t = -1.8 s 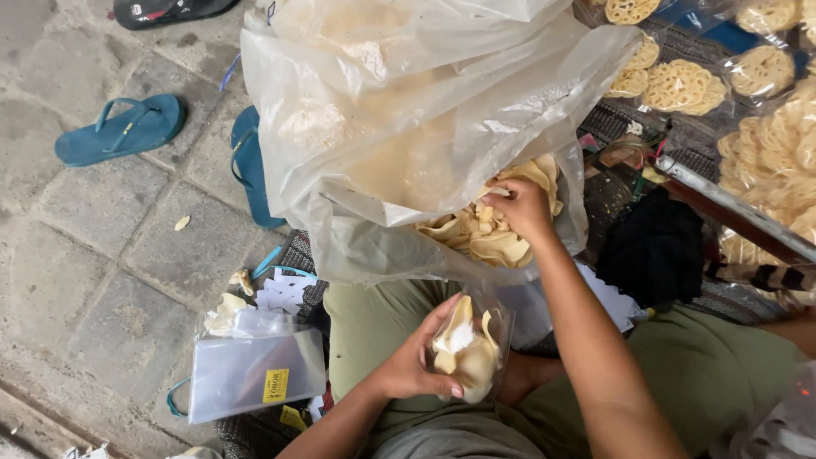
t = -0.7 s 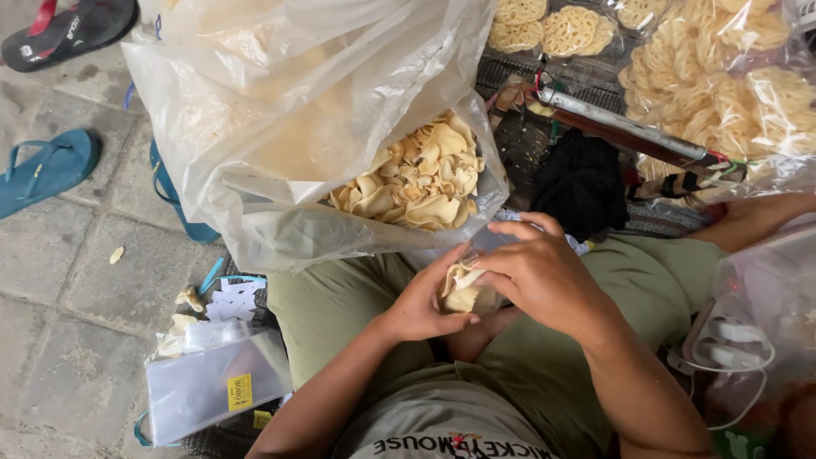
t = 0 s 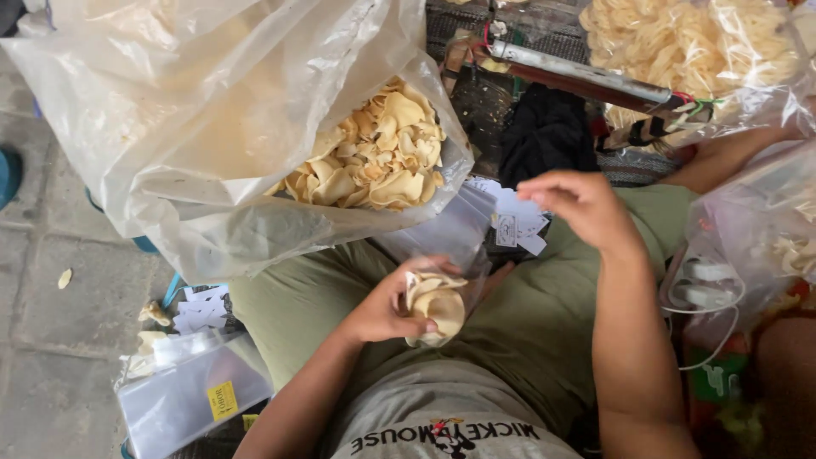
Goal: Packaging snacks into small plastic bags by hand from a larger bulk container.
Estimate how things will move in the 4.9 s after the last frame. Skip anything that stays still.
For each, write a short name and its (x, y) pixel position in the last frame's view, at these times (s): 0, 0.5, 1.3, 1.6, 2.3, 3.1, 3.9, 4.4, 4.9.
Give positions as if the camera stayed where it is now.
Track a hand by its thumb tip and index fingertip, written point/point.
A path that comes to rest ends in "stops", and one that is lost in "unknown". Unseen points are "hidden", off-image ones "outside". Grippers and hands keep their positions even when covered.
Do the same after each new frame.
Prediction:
small clear plastic snack bag: (440, 303) (427, 263) (462, 262) (473, 262) (549, 240) (541, 201) (555, 150) (557, 150) (561, 170)
white printed paper label: (507, 231) (504, 225) (482, 272) (464, 288) (527, 266) (536, 219) (563, 143) (564, 142) (574, 192)
left hand: (437, 329)/(444, 255) (427, 275)/(397, 196) (466, 297)/(459, 204) (473, 304)/(459, 212) (492, 224)/(493, 231) (514, 190)/(509, 184) (522, 94)/(520, 96) (523, 90)/(520, 93) (562, 134)/(570, 139)
right hand: (528, 211)/(513, 209) (502, 225)/(516, 214) (493, 265)/(497, 269) (543, 250)/(528, 233) (629, 258)/(628, 259) (578, 204)/(579, 204) (616, 116)/(610, 128) (618, 117)/(611, 127) (568, 160)/(584, 147)

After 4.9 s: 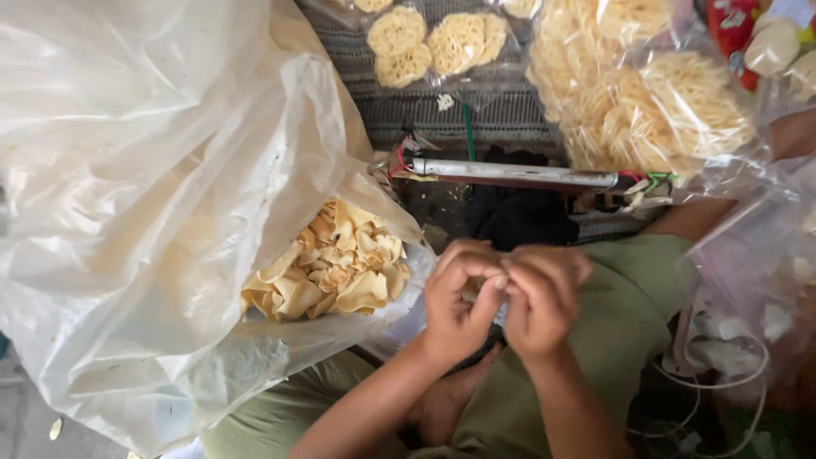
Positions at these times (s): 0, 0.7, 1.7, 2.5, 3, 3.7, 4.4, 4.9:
small clear plastic snack bag: (501, 296) (554, 353) hidden hidden hidden hidden hidden hidden
small clear plastic snack bag: hidden hidden (423, 416) (378, 374) (372, 381) (379, 369) (357, 407) (343, 405)
white printed paper label: (538, 286) (568, 378) hidden hidden hidden hidden hidden hidden
pale rounded cracker: hidden hidden hidden (350, 291) (354, 345) (372, 364) hidden hidden
curled pale crackers: hidden hidden hidden hidden hidden hidden (384, 372) (350, 363)
left hand: (491, 265)/(499, 273) outside/(493, 354) (423, 397)/(415, 382) (364, 397)/(365, 393) (356, 384)/(360, 381) (363, 376)/(367, 375) (361, 390)/(364, 383) (347, 402)/(351, 394)
right hand: (512, 277)/(529, 255) (608, 442)/(642, 344) (438, 398)/(416, 396) (362, 302)/(352, 283) (359, 359)/(368, 337) (351, 237)/(342, 227) (384, 343)/(366, 359) (376, 356)/(342, 343)

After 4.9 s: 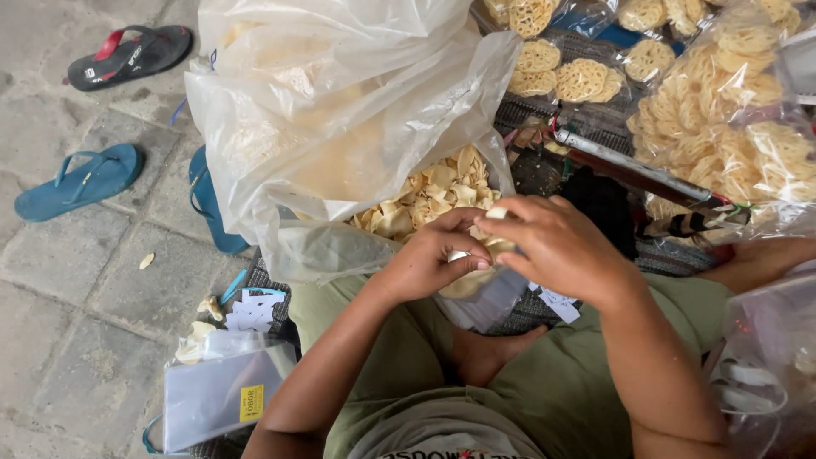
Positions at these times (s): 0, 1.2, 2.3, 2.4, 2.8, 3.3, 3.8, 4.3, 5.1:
small clear plastic snack bag: (474, 274) (460, 364) (401, 289) (404, 288) (446, 263) (470, 265) (456, 268) (500, 357) (493, 326)
curled pale crackers: (485, 249) (462, 368) (400, 282) (402, 281) (443, 265) hidden hidden hidden hidden
handful of pale crackers: hidden hidden hidden (459, 186) (501, 189) (484, 235) (454, 265) (499, 354) (495, 322)
left hand: (489, 266)/(491, 262) (443, 417)/(478, 335) (397, 326)/(389, 252) (404, 325)/(393, 251) (450, 308)/(425, 240) (470, 302)/(446, 232) (456, 306)/(433, 239) (472, 380)/(506, 323) (473, 361)/(486, 286)
right hand: (509, 249)/(486, 231) (471, 201)/(475, 185) (446, 204)/(453, 182) (451, 198)/(456, 178) (495, 195)/(506, 167) (502, 229)/(504, 214) (486, 213)/(483, 185) (520, 353)/(533, 357) (552, 283)/(558, 275)

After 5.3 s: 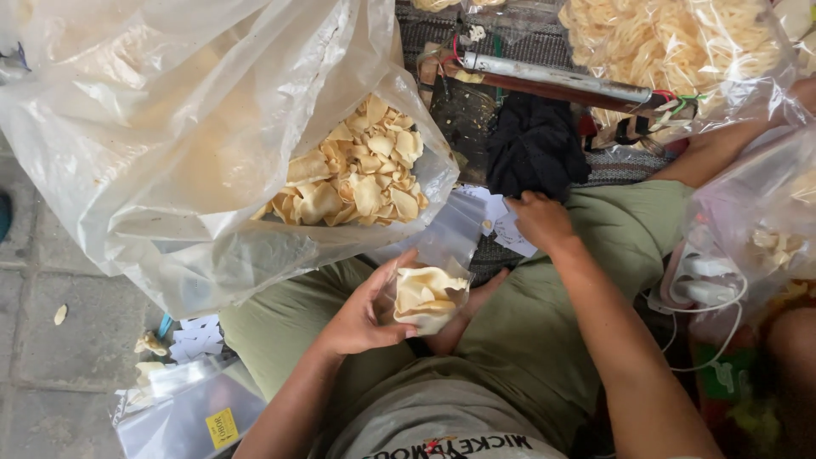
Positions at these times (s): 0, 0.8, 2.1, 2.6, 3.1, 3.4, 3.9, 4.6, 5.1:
small clear plastic snack bag: (427, 296) (430, 287) (456, 273) (480, 283) (528, 292) (506, 269) (519, 213) (536, 157) (537, 153)
white printed paper label: hidden (527, 214) (443, 298) (468, 308) (503, 318) (500, 290) (518, 224) (536, 164) (535, 159)
handful of pale crackers: (427, 291) (431, 281) (450, 270) (480, 280) (528, 289) (506, 262) (521, 210) (542, 135) (542, 130)
left hand: (417, 335)/(412, 253) (420, 323)/(415, 245) (455, 310)/(429, 232) (454, 269)/(466, 251) (488, 311)/(488, 309) (461, 239)/(462, 238) (488, 210)/(488, 209) (497, 108)/(498, 109) (498, 102)/(499, 103)
right hand: (517, 219)/(510, 203) (538, 220)/(544, 199) (527, 273)/(511, 250) (514, 301)/(523, 289) (596, 327)/(603, 322) (577, 240)/(584, 248) (553, 227)/(558, 223) (595, 120)/(593, 124) (597, 115)/(594, 119)

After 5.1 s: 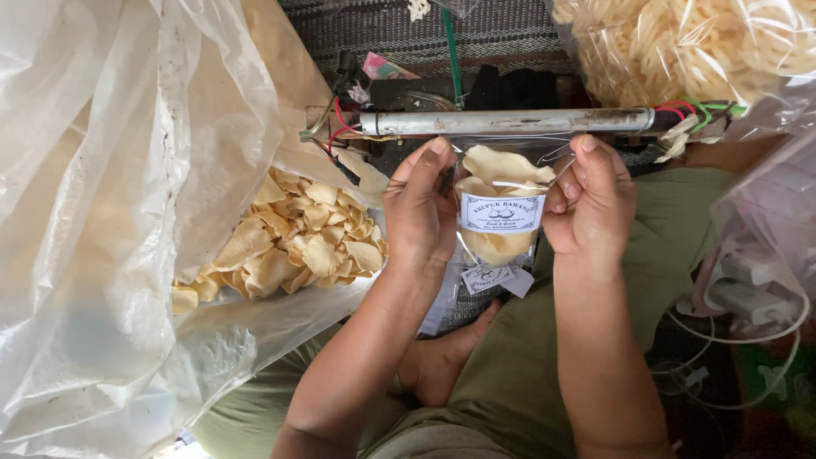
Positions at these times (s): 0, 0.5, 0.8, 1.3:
small clear plastic snack bag: (502, 204) (521, 266) (500, 342) hidden
white printed paper label: (501, 213) (518, 328) (498, 364) hidden
handful of pale crackers: (506, 172) (523, 250) (497, 313) hidden
left hand: (440, 147)/(443, 144) (496, 296)/(494, 299) (427, 337)/(389, 280) (434, 298)/(430, 275)
right hand: (579, 140)/(576, 143) (554, 289)/(550, 256) (520, 382)/(536, 257) outside/(779, 307)

